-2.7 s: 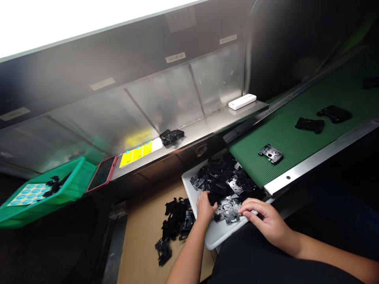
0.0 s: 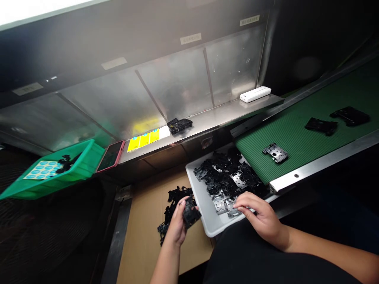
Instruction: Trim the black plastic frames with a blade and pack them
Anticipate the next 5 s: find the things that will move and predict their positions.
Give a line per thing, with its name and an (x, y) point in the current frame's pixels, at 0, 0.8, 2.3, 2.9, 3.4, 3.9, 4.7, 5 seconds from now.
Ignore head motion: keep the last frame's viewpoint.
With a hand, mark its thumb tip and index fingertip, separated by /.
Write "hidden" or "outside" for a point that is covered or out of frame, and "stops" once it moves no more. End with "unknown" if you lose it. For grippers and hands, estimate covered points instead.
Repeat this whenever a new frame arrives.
small trimming blade: (243, 208) (254, 204) (225, 227) (217, 235) (217, 235) (233, 215) (251, 206) (250, 202)
black plastic frame: hidden (207, 177) (225, 224) (222, 232) (220, 233) (185, 212) hidden hidden
black plastic frame: hidden hidden hidden hidden hidden hidden (208, 179) (209, 189)
left hand: (185, 200)/(189, 198) (211, 175)/(208, 170) (219, 207)/(227, 209) (213, 212)/(223, 217) (209, 214)/(220, 219) (185, 203)/(180, 197) (212, 175)/(211, 174) (208, 186)/(211, 185)
right hand: (242, 207)/(234, 208) (251, 204)/(245, 205) (228, 227)/(223, 230) (220, 233)/(215, 238) (221, 231)/(216, 238) (230, 213)/(225, 217) (248, 205)/(242, 206) (248, 200)/(244, 202)

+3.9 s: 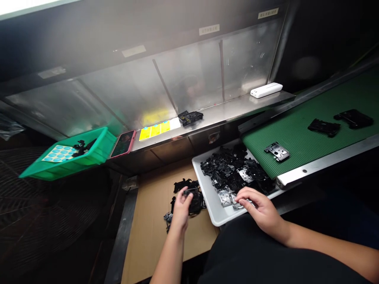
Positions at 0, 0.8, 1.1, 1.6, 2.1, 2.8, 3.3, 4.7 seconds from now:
small trimming blade: (244, 201) (261, 194) (260, 191) (245, 188) (246, 190) (243, 198) (257, 194) (256, 188)
black plastic frame: hidden (214, 171) (216, 181) (235, 201) (239, 207) (238, 209) (182, 193) hidden
left hand: (194, 192)/(188, 187) (219, 168)/(217, 167) (215, 177)/(218, 177) (231, 198)/(227, 181) (235, 202)/(231, 186) (235, 205)/(232, 191) (184, 188)/(178, 184) (215, 187)/(226, 184)
right hand: (241, 199)/(236, 203) (258, 193)/(252, 194) (258, 189)/(254, 191) (250, 187)/(244, 188) (249, 188)/(244, 190) (247, 197)/(239, 199) (253, 193)/(247, 193) (256, 189)/(251, 190)

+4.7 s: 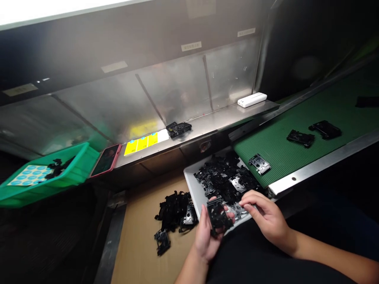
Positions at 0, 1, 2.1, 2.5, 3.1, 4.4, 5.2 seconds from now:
small trimming blade: (246, 205) (231, 222) (256, 203) (258, 207) (248, 204) (222, 232) (237, 217)
black plastic frame: (219, 216) (220, 243) hidden hidden hidden hidden hidden
black plastic frame: hidden hidden hidden (212, 188) (221, 217) (221, 226) (177, 214)
left hand: (206, 205)/(217, 199) (205, 227)/(224, 226) (191, 193)/(191, 187) (219, 189)/(217, 183) (215, 203)/(217, 205) (212, 205)/(223, 208) (177, 200)/(171, 197)
right hand: (246, 206)/(240, 207) (226, 218)/(224, 226) (252, 201)/(247, 205) (256, 204)/(252, 208) (247, 202)/(242, 206) (223, 231)/(218, 236) (231, 216)/(226, 220)

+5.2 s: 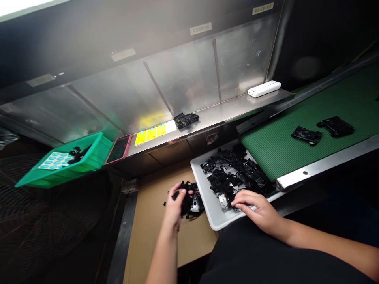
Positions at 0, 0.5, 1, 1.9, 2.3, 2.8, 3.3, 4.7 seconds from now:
small trimming blade: (244, 206) (256, 197) (270, 194) (276, 188) (270, 193) (267, 198) (241, 193) (229, 208)
black plastic frame: (184, 200) (178, 214) (172, 227) stops
black plastic frame: hidden hidden (229, 181) (262, 202) (263, 218) (242, 218) (219, 230) (215, 228)
left hand: (184, 188)/(179, 185) (163, 204)/(154, 205) (230, 178)/(227, 176) (231, 195)/(243, 191) (245, 211)/(245, 207) (229, 210)/(229, 205) (212, 214)/(216, 209) (206, 210)/(221, 202)
right hand: (238, 205)/(232, 208) (251, 194)/(246, 196) (266, 191)/(260, 194) (272, 186)/(267, 190) (262, 193)/(258, 198) (263, 198)/(259, 199) (234, 191)/(231, 192) (227, 205)/(221, 209)

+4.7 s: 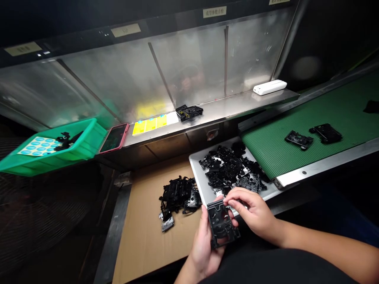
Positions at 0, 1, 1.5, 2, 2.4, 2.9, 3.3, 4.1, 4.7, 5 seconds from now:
small trimming blade: (232, 204) (214, 224) (231, 207) (244, 200) (253, 198) (250, 197) (239, 207) (240, 205) (248, 199) (252, 196)
black plastic frame: (222, 223) (205, 232) (178, 220) stops
black plastic frame: hidden hidden hidden hidden (220, 179) (228, 202) (230, 223) (164, 212) (159, 216) (159, 216)
left hand: (207, 205)/(221, 198) (202, 222)/(206, 215) (180, 217)/(174, 212) (219, 193)/(220, 186) (227, 181)/(225, 178) (221, 190)/(234, 193) (218, 205)/(234, 205) (173, 208)/(166, 206) (233, 197)/(231, 191) (223, 191)/(226, 191)
right hand: (231, 201)/(225, 205) (217, 223)/(209, 226) (230, 205)/(225, 207) (244, 197)/(239, 199) (253, 196)/(248, 197) (252, 196)/(246, 198) (240, 204)/(235, 207) (240, 205)/(235, 205) (249, 199)/(244, 198) (255, 196)/(249, 196)

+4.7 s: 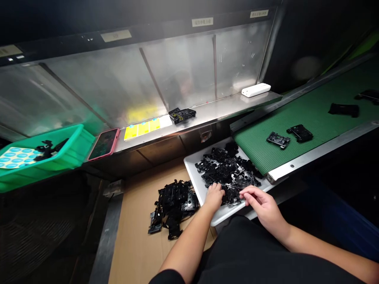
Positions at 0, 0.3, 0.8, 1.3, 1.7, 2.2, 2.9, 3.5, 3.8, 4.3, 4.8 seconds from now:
small trimming blade: (244, 195) (248, 192) (228, 203) (211, 235) (227, 206) (242, 193) (249, 192) (228, 206) (222, 220) (220, 226) (218, 227)
black plastic frame: (220, 192) (217, 195) (218, 219) (211, 231) (183, 222) (169, 220) hidden hidden hidden hidden hidden
black plastic frame: hidden hidden hidden hidden hidden hidden (222, 198) (220, 224) (218, 232) (217, 237) (215, 236)
left hand: (230, 196)/(228, 191) (220, 191)/(223, 191) (207, 204)/(223, 205) (202, 213)/(218, 209) (184, 214)/(182, 215) (200, 208)/(201, 204) (225, 198)/(225, 195) (207, 204)/(221, 204) (203, 210)/(222, 211) (202, 213)/(220, 216) (200, 213)/(220, 213)
right hand: (245, 195)/(240, 195) (250, 192)/(245, 192) (231, 201)/(226, 204) (215, 236)/(208, 240) (229, 205)/(224, 206) (244, 193)/(240, 193) (249, 191)/(245, 191) (230, 202)/(225, 205) (227, 211)/(222, 214) (224, 216)/(219, 220) (221, 217)/(216, 221)

